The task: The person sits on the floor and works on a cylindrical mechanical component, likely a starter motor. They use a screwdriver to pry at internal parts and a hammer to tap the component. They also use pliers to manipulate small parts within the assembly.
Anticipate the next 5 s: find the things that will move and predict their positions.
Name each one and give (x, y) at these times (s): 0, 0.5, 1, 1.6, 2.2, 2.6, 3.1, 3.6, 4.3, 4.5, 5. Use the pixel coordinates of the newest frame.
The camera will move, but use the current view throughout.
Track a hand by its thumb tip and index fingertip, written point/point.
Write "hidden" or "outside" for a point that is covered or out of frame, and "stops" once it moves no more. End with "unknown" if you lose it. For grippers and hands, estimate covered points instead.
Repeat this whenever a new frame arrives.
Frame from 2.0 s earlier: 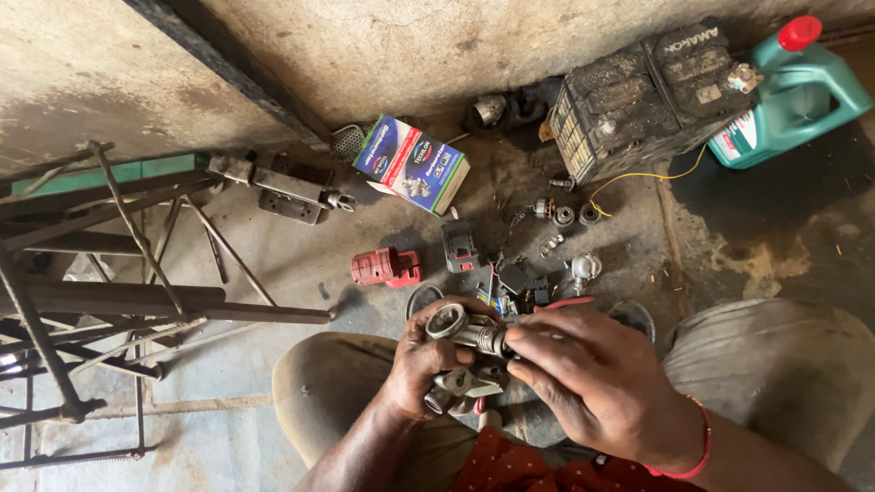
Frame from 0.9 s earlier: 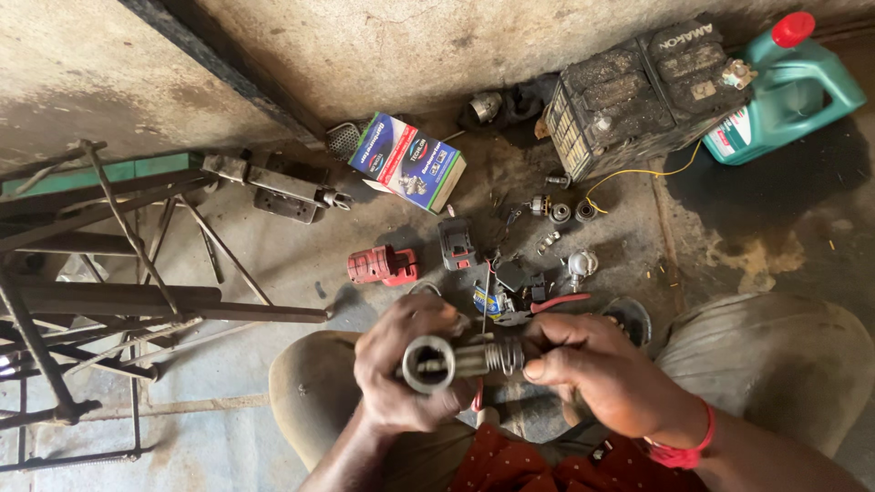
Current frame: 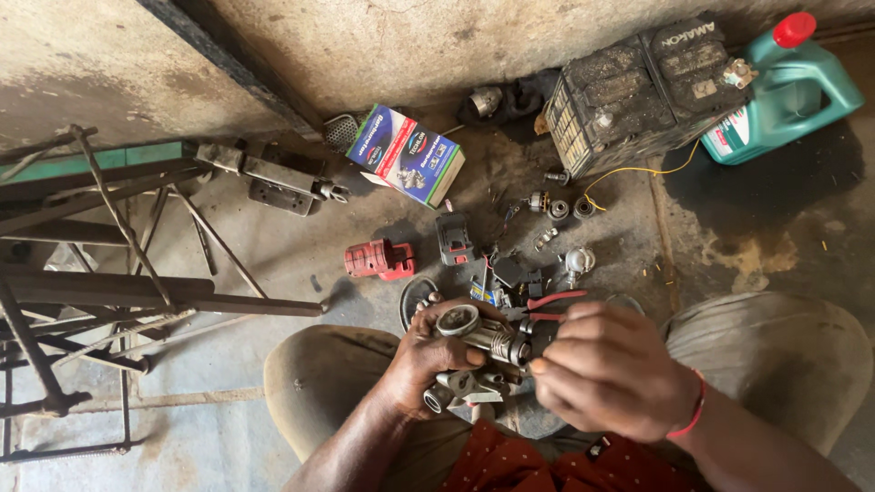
metal carburetor body with spring: (473, 353) (424, 330) (402, 307) (415, 293) (433, 309) (423, 316) (420, 317) (419, 326) (432, 322) (447, 327) (456, 352)
red-handled pliers: (537, 309) (537, 309) (548, 312) (562, 315) (553, 321) (548, 323) (558, 335) (571, 319) (505, 275) (496, 269) (480, 331)
left hand: (468, 364)/(502, 323) (431, 365)/(435, 293) (400, 312)/(424, 265) (410, 264)/(424, 252) (441, 287)/(448, 275) (432, 295)/(435, 281) (430, 296)/(433, 278) (401, 293)/(433, 270) (442, 314)/(446, 284) (462, 329)/(457, 298) (462, 329)/(486, 312)
right hand: (537, 371)/(548, 364) (535, 286)/(536, 280) (537, 316)/(541, 304) (597, 356)/(568, 312) (629, 335)/(595, 299) (622, 327)/(593, 298) (644, 342)/(622, 326) (608, 371)/(589, 310) (533, 345)/(526, 302) (511, 350)/(516, 294) (486, 363)/(509, 332)

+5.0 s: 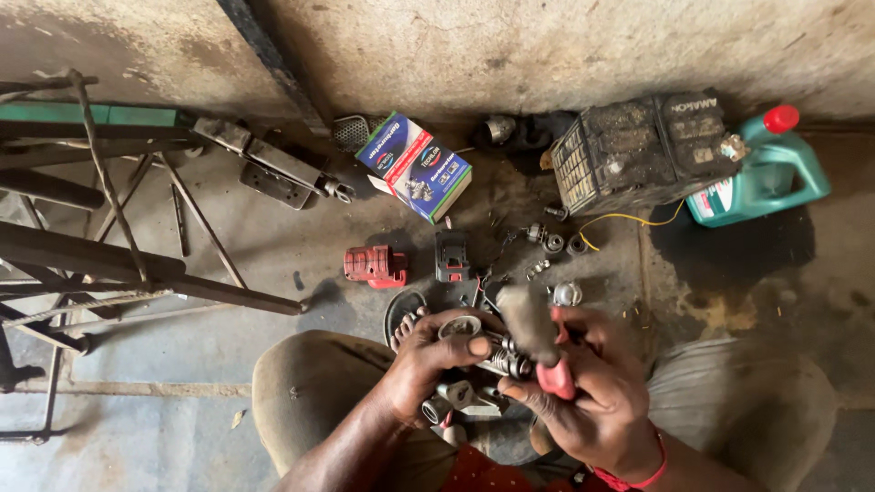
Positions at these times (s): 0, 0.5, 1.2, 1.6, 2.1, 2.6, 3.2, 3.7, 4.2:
metal carburetor body with spring: (473, 369) (483, 374) (484, 392) (486, 392) (482, 388) (482, 364) (486, 353) stops
red-handled pliers: (543, 348) (582, 365) (564, 390) (558, 379) (532, 346) (545, 293) (558, 278) (545, 289) (538, 307)
left hand: (480, 346)/(499, 332) (485, 353)/(513, 342) (484, 374)/(519, 356) (488, 365)/(523, 353) (481, 361)/(517, 345) (488, 330)/(499, 326) (506, 350)/(501, 323) (512, 358)/(495, 325) (512, 366)/(497, 331)
right hand: (508, 383)/(536, 355) (519, 404)/(533, 354) (535, 439)/(524, 393) (527, 431)/(535, 393) (527, 414)/(530, 384) (530, 380)/(534, 337) (544, 362)/(544, 320) (526, 368)/(528, 315) (526, 381)/(533, 356)

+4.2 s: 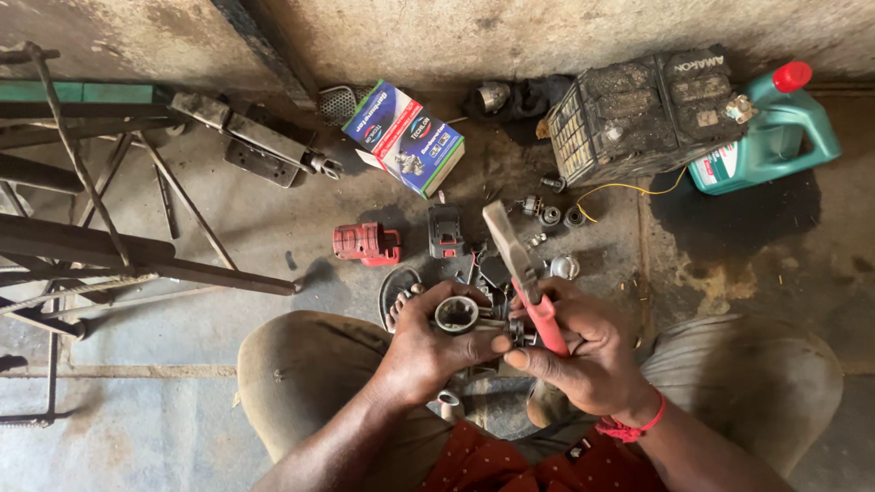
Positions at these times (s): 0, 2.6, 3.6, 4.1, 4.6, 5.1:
metal carburetor body with spring: (474, 332) (451, 233) (477, 322) (485, 326) (500, 354) (487, 352)
red-handled pliers: (529, 284) hidden hidden (504, 296) stops
left hand: (502, 345)/(487, 309) (469, 228)/(462, 212) (496, 298)/(488, 302) (498, 328)/(483, 296) (504, 377)/(481, 336) (501, 405)/(487, 407)
right hand: (516, 360)/(523, 334) (441, 282)/(437, 269) (541, 328)/(524, 316) (539, 355)/(525, 299) (554, 371)/(552, 322) (548, 369)/(544, 321)

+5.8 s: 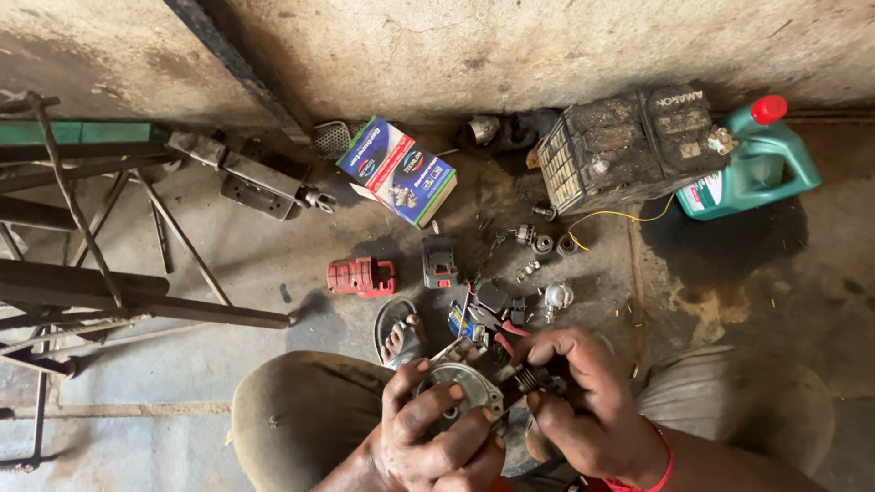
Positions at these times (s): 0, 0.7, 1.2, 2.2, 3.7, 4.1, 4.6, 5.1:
metal carburetor body with spring: (481, 390) (479, 382) (509, 365) (504, 383) (510, 393) (514, 417) (518, 458) outside
left hand: (495, 441)/(494, 448) (495, 431)/(495, 432) (511, 415)/(488, 325) (522, 420)/(497, 347) (526, 432)/(500, 357) (507, 476)/(512, 382) outside/(517, 444) outside
right hand: (551, 403)/(542, 366) (536, 386)/(535, 360) (554, 383)/(567, 362) (524, 365)/(547, 342) (528, 378)/(508, 336) (542, 423)/(526, 389) outside/(547, 447) outside/(593, 491)

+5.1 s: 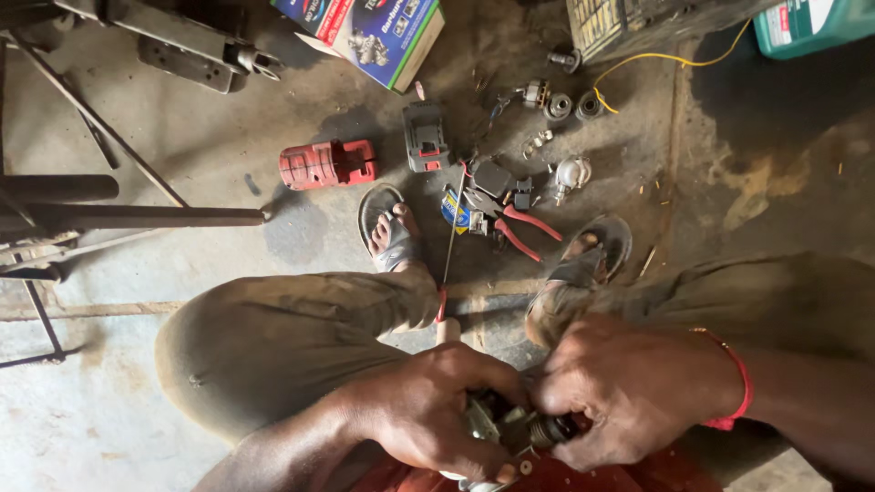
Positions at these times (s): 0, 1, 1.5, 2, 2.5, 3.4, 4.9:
metal carburetor body with spring: (506, 430) outside (514, 478) (501, 372) (497, 376) (504, 349) (494, 371)
left hand: (499, 478)/(519, 422) outside/(527, 478) (510, 490)/(544, 447) (514, 406)/(494, 357) (512, 404)/(499, 347) (512, 365)/(485, 335) (493, 366)/(513, 320)
right hand: (570, 457)/(590, 420) outside/(592, 469) outside/(609, 448) (531, 382)/(520, 330) (529, 369)/(514, 340) (528, 323)/(514, 312) (512, 307)/(516, 314)

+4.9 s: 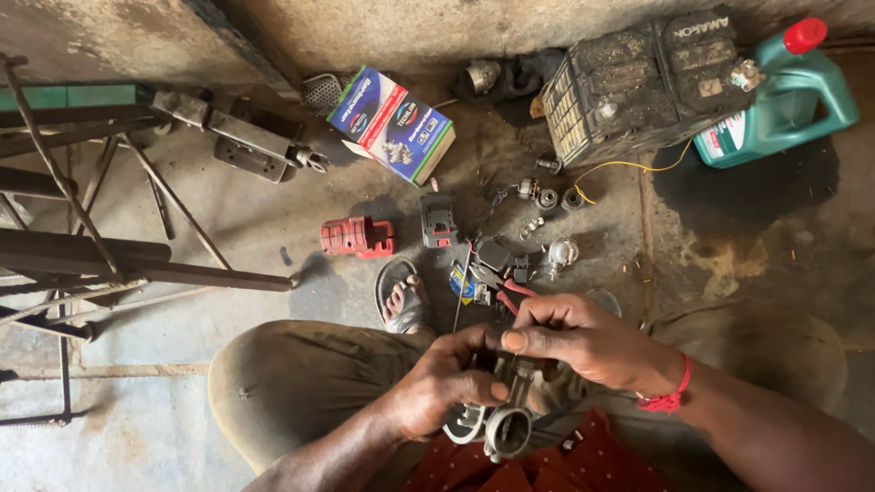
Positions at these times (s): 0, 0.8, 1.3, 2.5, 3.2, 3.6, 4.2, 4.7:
metal carburetor body with spring: (498, 403) (497, 416) (500, 412) (504, 394) (500, 382) (502, 437) outside (509, 431)
left hand: (497, 395)/(514, 358) (514, 421)/(513, 386) (516, 428)/(514, 384) (514, 416)/(506, 376) (498, 399)/(502, 361) (495, 469)/(518, 427) outside (533, 459)/(520, 435)
right hand: (512, 343)/(516, 353) (584, 404)/(557, 386) (544, 377)/(523, 362) (558, 397)/(526, 369) (538, 407)/(524, 369) (544, 474)/(522, 434) outside outside/(542, 449)

